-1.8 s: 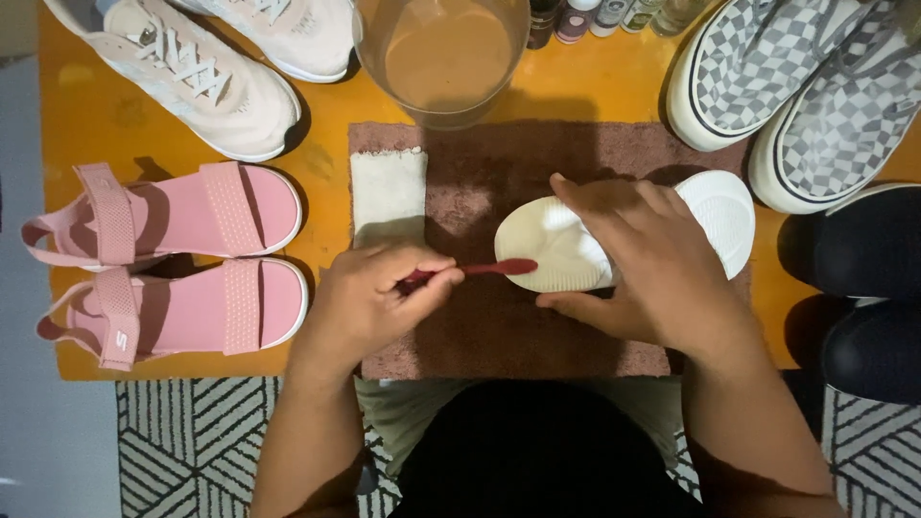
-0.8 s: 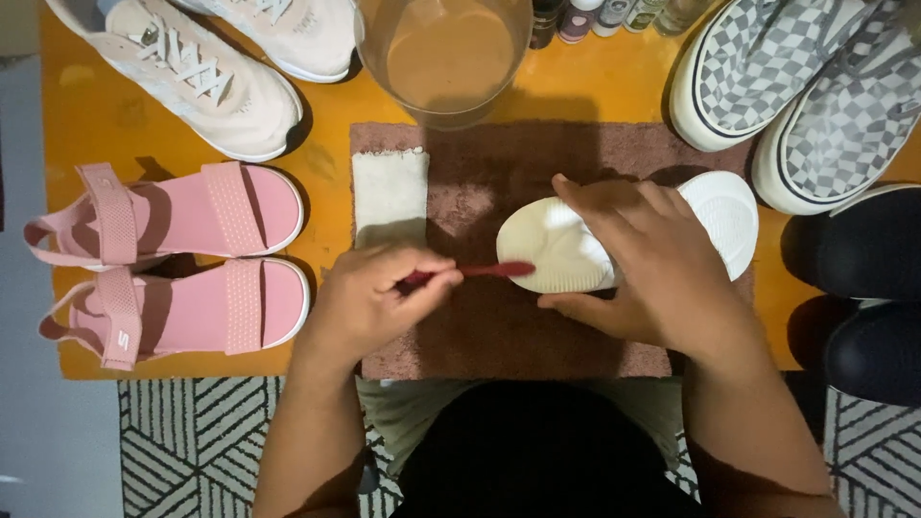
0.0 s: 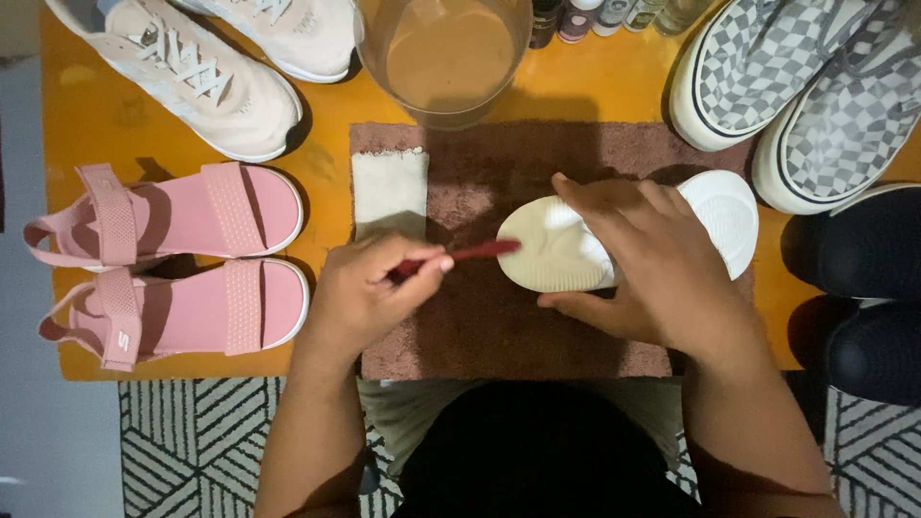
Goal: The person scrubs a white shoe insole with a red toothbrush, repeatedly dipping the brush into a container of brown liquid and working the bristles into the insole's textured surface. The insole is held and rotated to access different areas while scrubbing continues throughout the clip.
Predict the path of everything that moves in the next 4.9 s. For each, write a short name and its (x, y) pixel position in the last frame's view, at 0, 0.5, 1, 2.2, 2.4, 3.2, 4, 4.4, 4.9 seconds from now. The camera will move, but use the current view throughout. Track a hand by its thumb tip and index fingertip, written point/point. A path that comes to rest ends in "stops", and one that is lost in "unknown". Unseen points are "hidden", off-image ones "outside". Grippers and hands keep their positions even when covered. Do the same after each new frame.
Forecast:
red toothbrush: (455, 256) (464, 272) (476, 286) (487, 289) (479, 260) (466, 293) (452, 261) (459, 278) (449, 244)
left hand: (446, 269)/(441, 260) (454, 284)/(448, 271) (464, 292)/(455, 282) (476, 292)/(462, 286) (465, 267)/(449, 262) (456, 308)/(453, 296) (443, 278)/(444, 275) (455, 287)/(452, 278) (441, 256)/(439, 254)

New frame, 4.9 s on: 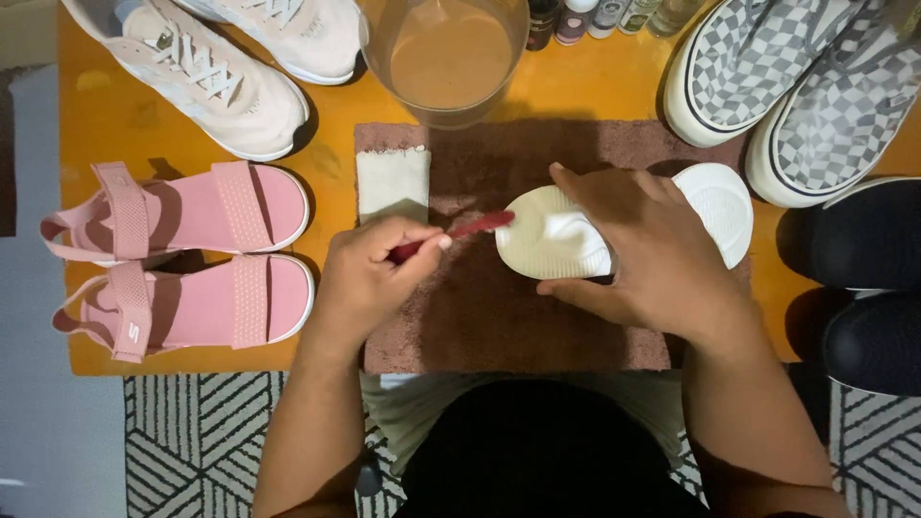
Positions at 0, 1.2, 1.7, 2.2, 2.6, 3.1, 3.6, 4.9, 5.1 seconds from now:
red toothbrush: (449, 235) (458, 238) (457, 219) (463, 228) (460, 218) (468, 228) (461, 208) (465, 215) (473, 245)
left hand: (441, 245)/(439, 244) (451, 247)/(447, 243) (449, 229)/(440, 228) (457, 242)/(452, 238) (450, 228)/(445, 219) (459, 237)/(451, 233) (451, 221)/(441, 216) (453, 222)/(438, 222) (458, 254)/(451, 245)

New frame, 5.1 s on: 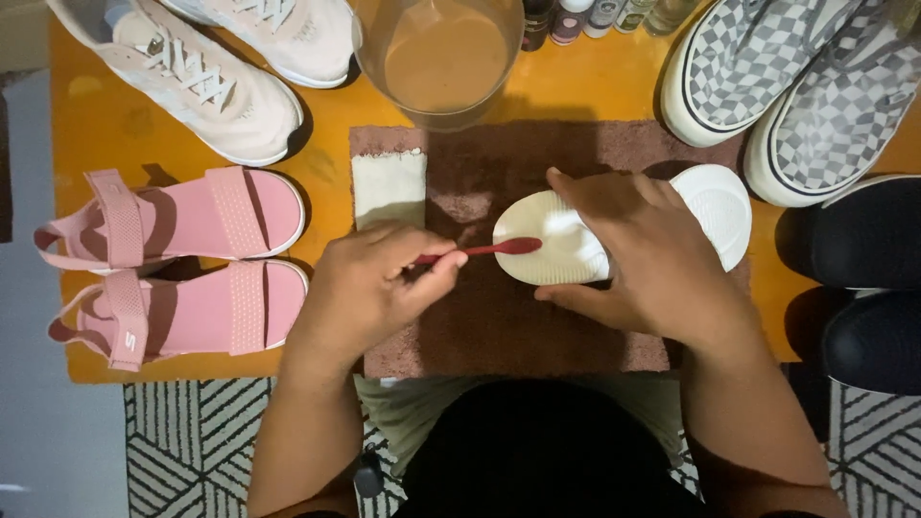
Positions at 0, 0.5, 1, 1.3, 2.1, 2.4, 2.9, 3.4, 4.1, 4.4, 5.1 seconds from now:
red toothbrush: (472, 252) (425, 260) (431, 251) (430, 254) (439, 285) (432, 290) (421, 270) (434, 296) (443, 286) (445, 286) (431, 290)
shoe with white textured sole: (616, 230) (616, 251) (590, 255) (588, 252) (581, 244) (579, 243) (581, 242) (581, 245) (584, 248) (583, 249) (587, 256)
left hand: (457, 261)/(449, 252) (413, 269)/(409, 262) (420, 259)/(417, 249) (421, 268)/(418, 257) (433, 294)/(431, 287) (426, 300)/(427, 292) (417, 281)/(416, 273) (424, 306)/(423, 294) (430, 298)/(413, 294) (433, 296)/(413, 296) (409, 307)/(415, 302)
right hand: (540, 302)/(552, 171) (569, 333)/(578, 185) (521, 324)/(511, 208) (524, 322)/(510, 203) (516, 314)/(504, 199) (514, 317)/(506, 198) (518, 315)/(506, 195) (519, 323)/(503, 199) (522, 322)/(508, 202) (519, 321)/(506, 202) (524, 332)/(504, 206)

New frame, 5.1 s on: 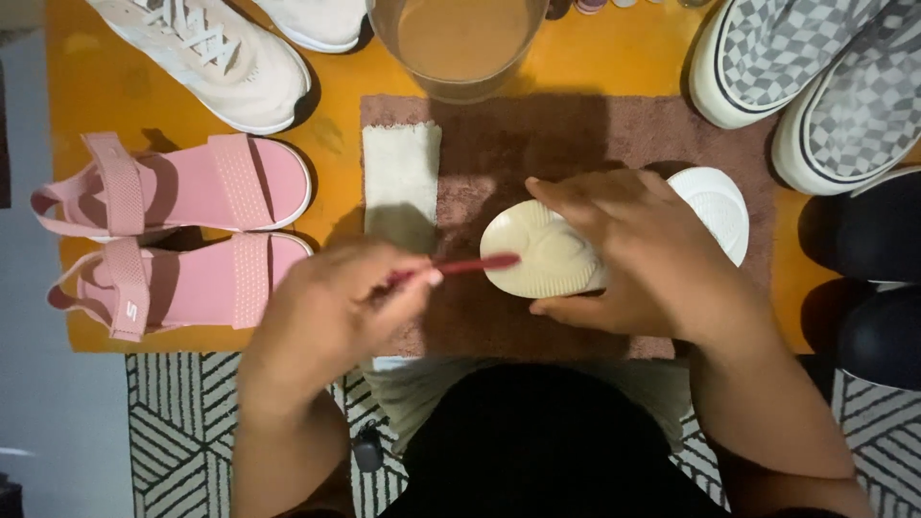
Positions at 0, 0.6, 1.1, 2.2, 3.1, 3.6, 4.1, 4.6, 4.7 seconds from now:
red toothbrush: (445, 269) (411, 40) (409, 9) (408, 163) (449, 258) (451, 265) (462, 265) (453, 259) (451, 258)
shoe with white textured sole: (609, 237) (619, 235) (608, 233) (615, 227) (595, 219) stops
left hand: (422, 286)/(427, 281) (371, 61)/(363, 51) (346, 58)/(375, 30) (385, 194)/(400, 166) (435, 281)/(435, 265) (433, 287)/(437, 268) (446, 286)/(449, 269) (438, 279)/(440, 267) (437, 279)/(438, 263)
right hand: (537, 315)/(524, 183) (565, 270)/(614, 134) (537, 272)/(580, 155) (551, 271)/(605, 145) (532, 260)/(568, 145) (535, 261)/(570, 148) (532, 259)/(566, 144) stops

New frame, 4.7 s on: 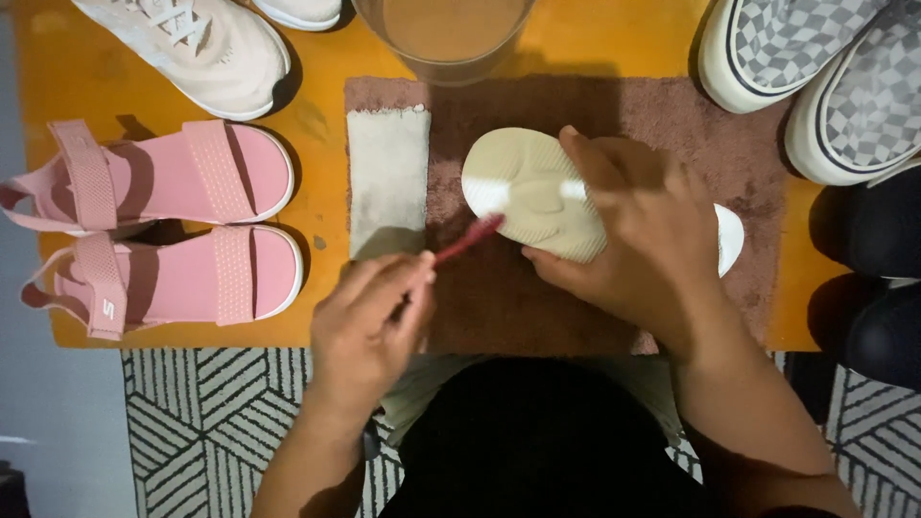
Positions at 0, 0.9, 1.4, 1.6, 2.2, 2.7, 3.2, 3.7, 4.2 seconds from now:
red toothbrush: (442, 256) (491, 267) (458, 264) (468, 262) (451, 256) (464, 264) (457, 259) (453, 259) (477, 269)
left hand: (427, 278)/(427, 261) (473, 289)/(474, 273) (442, 292)/(443, 268) (451, 292)/(454, 281) (443, 284)/(437, 263) (456, 291)/(450, 279) (446, 287)/(446, 268) (438, 286)/(437, 268) (461, 289)/(462, 273)
right hand: (525, 256)/(560, 127) (534, 257)/(564, 130) (555, 263)/(568, 146) (528, 262)/(564, 131) (525, 257)/(565, 126) (534, 257)/(568, 125) (538, 256)/(572, 123) (540, 259)/(575, 138) (555, 254)/(569, 137)

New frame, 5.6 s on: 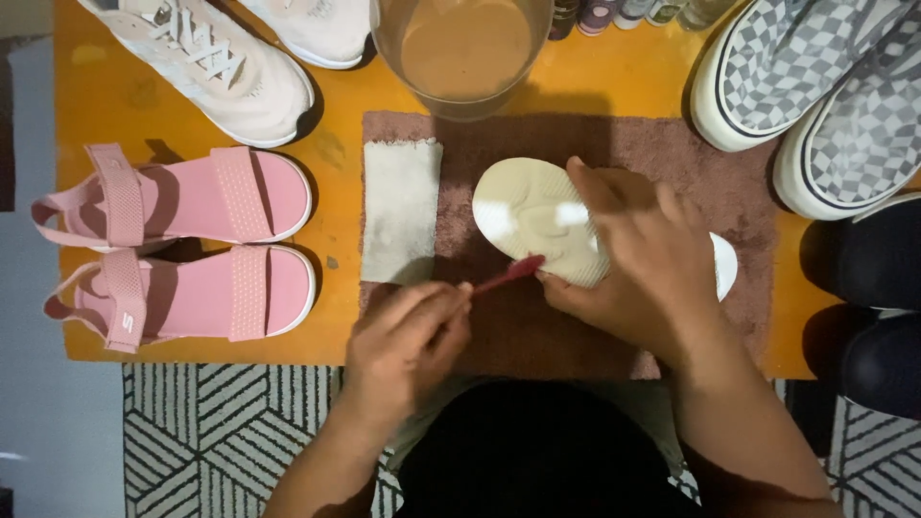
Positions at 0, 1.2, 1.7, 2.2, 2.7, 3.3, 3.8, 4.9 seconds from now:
red toothbrush: (482, 288) (470, 283) (449, 272) (463, 289) (441, 275) (439, 271) (466, 284) (447, 258)
left hand: (470, 315)/(467, 296) (459, 309)/(458, 294) (433, 294)/(432, 274) (453, 308)/(452, 290) (429, 295)/(427, 279) (427, 293)/(424, 275) (453, 309)/(452, 291) (433, 277)/(431, 256)
right hand: (578, 238)/(573, 170) (599, 254)/(593, 209) (540, 277)/(576, 154) (541, 276)/(577, 152) (542, 276)/(573, 155) (543, 276)/(577, 152) (542, 284)/(579, 153) (540, 274)/(573, 153)

